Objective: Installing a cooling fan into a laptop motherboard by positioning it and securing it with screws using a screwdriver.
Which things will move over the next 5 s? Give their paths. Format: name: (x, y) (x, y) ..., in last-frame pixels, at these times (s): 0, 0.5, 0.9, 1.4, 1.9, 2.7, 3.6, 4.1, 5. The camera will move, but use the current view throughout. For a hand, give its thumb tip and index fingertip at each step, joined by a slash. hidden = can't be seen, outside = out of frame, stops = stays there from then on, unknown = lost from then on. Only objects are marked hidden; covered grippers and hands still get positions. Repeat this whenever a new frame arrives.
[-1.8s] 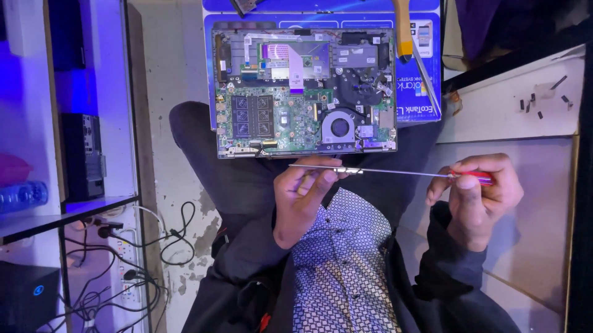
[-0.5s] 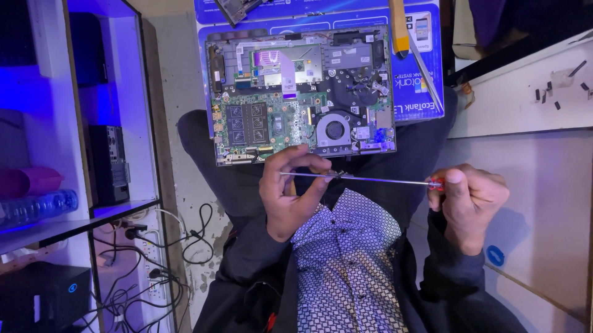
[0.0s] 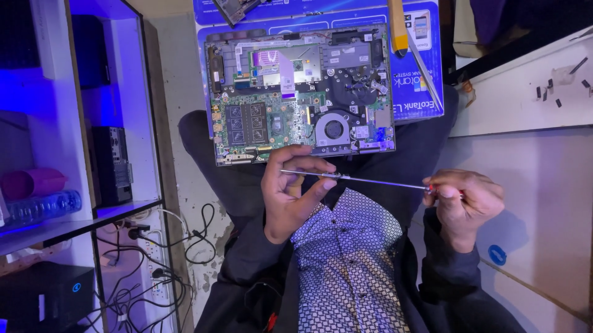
long red-handled screwdriver: (380, 182) (376, 179) (371, 176) (372, 163) (417, 138) (454, 188) (448, 185) (446, 184) (463, 140)
left hand: (331, 187)/(306, 149) (324, 172)/(329, 167) (320, 162)/(320, 158) (323, 152)/(327, 148) (318, 149)/(320, 143) (324, 147)/(322, 143) (327, 151)/(325, 146) (329, 153)/(330, 148) (353, 172)/(337, 140)
right hand: (441, 185)/(433, 182) (417, 194)/(424, 188) (405, 185)/(412, 185) (416, 171)/(414, 178) (474, 173)/(465, 162) (528, 243)/(538, 211) (535, 234)/(531, 204) (537, 228)/(531, 199) (559, 172)/(543, 150)

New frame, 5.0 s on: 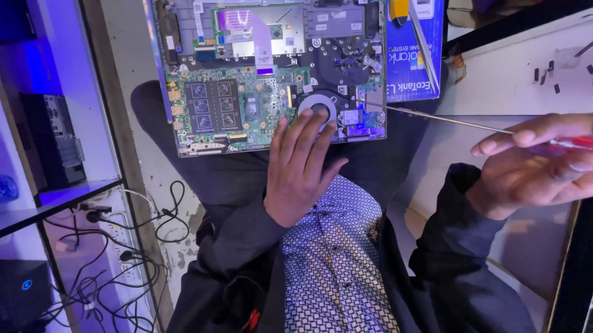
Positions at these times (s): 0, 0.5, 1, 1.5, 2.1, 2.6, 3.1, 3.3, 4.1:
long red-handled screwdriver: (477, 127) (457, 122) (450, 126) (450, 132) (414, 101) (389, 103) (406, 108) (414, 99) (410, 89)
left hand: (346, 158)/(331, 121) (336, 143)/(334, 108) (337, 145)/(335, 107) (337, 145)/(335, 105) (337, 139)/(344, 108) (334, 140)/(345, 108) stops
right hand: (586, 172)/(572, 145) (564, 165)/(567, 132) (564, 167)/(530, 136) (555, 179)/(555, 135) (429, 116)/(468, 94) (407, 111)/(437, 82) (394, 101)/(449, 91) (444, 58)/(470, 69) (449, 58)/(418, 46)

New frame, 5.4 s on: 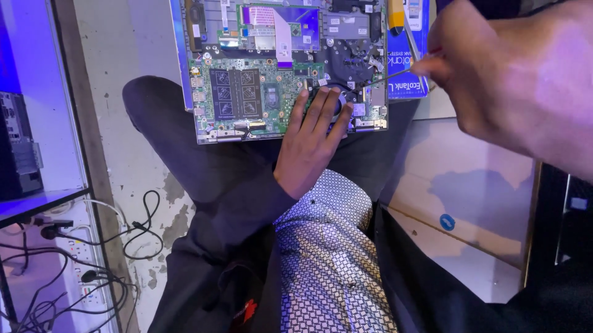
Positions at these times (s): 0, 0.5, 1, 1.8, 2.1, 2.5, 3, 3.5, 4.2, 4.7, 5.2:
long red-handled screwdriver: (412, 69) (418, 67) (402, 79) (447, 89) (446, 86) (439, 90) (459, 89) (395, 130) (341, 151) (340, 140) (359, 146)
heatsink with copper heat pipe: hidden hidden hidden outside outside outside outside (248, 102) (316, 120) (322, 110) (306, 141)
left hand: (336, 131)/(347, 101) (340, 130)/(348, 101) (341, 132)/(348, 102) outside outside outside outside (234, 138)/(236, 125) (326, 151)/(321, 138) (325, 144)/(324, 132) (338, 155)/(338, 139)
right hand: (427, 53)/(452, 46) (441, 72)/(448, 30) (426, 66)/(443, 54) (448, 118)/(465, 93) (448, 116)/(456, 98) (442, 116)/(447, 97) (446, 127)/(459, 104) (385, 149)/(387, 143) (332, 172)/(336, 162) (321, 167)/(326, 159) (345, 160)/(355, 148)

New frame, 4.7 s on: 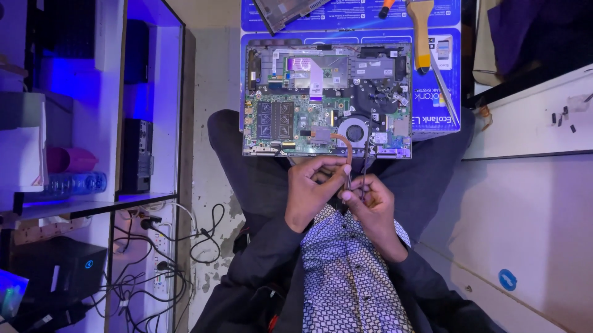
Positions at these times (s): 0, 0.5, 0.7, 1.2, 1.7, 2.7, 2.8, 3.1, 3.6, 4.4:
long red-handled screwdriver: (364, 171) (374, 175) (370, 170) (364, 168) (422, 144) (340, 139) (339, 141) (340, 143) (337, 146) (336, 157)
heatsink with copper heat pipe: (347, 144) (326, 165) (320, 158) (321, 158) (363, 133) (307, 139) (306, 139) (308, 139) (305, 141) (312, 145)
left hand: (346, 170)/(346, 161) (348, 177)/(351, 165) (335, 166)/(341, 155) (337, 167)/(341, 159) (333, 134)/(330, 125) (303, 136)/(283, 106) (305, 140)/(282, 102) (303, 143)/(292, 99) (292, 141)/(292, 100) (316, 155)/(316, 145)
right hand: (345, 192)/(351, 187) (361, 185)/(371, 176) (365, 175)/(371, 171) (372, 157)/(372, 156) (406, 147)/(417, 139) (357, 146)/(357, 138) (357, 147)/(357, 139) (355, 150)/(354, 141) (353, 152)/(350, 143) (358, 160)/(353, 146)

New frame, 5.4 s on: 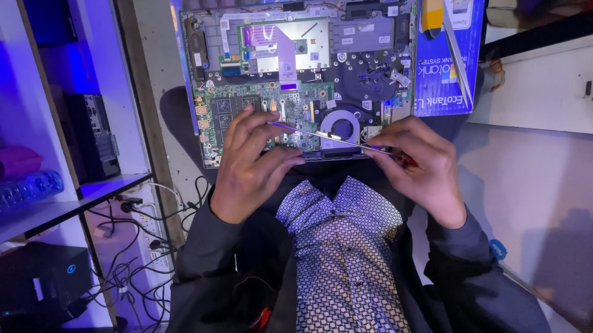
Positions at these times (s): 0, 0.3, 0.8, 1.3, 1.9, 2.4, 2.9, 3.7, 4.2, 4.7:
long red-handled screwdriver: (347, 142) (324, 150) (321, 140) (324, 140) (326, 138) (325, 138) (388, 88) (344, 85) (297, 87) (293, 86)
heatsink with copper heat pipe: (301, 153) (293, 151) (288, 152) (286, 153) (284, 153) (285, 153) (291, 154) (284, 156) stops
left hand: (303, 154)/(296, 152) (302, 154)/(299, 155) (314, 170)/(312, 152) (317, 165)/(303, 150) (316, 161)/(298, 134) (319, 163)/(286, 127) (313, 165)/(288, 125) (329, 155)/(287, 117) stops
right hand: (368, 149)/(371, 142) (347, 153)/(352, 146) (339, 153)/(347, 148) (340, 154)/(348, 146) (339, 159)/(348, 148) (340, 157)/(350, 146) (403, 130)/(407, 104) (382, 63)/(403, 9) (323, 54)/(318, 18) (315, 49)/(308, 24)

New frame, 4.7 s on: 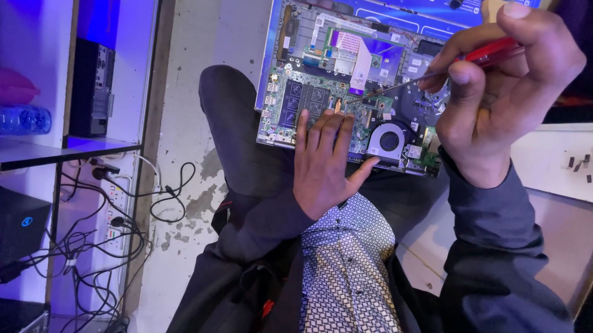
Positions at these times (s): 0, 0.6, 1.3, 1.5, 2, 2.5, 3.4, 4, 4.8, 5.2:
long red-handled screwdriver: (435, 74) (434, 72) (433, 71) (432, 71) (434, 75) (410, 67) (415, 69) (411, 65) (395, 66) (396, 71)
right hand: (461, 50)/(507, 22) (456, 48)/(504, 18) (456, 54)/(504, 22) (461, 54)/(504, 24) (468, 51)/(504, 30) (409, 32)/(473, 12) (460, 36)/(433, 27) (446, 20)/(452, 32) (438, 48)/(411, 34) (431, 64)/(433, 45)

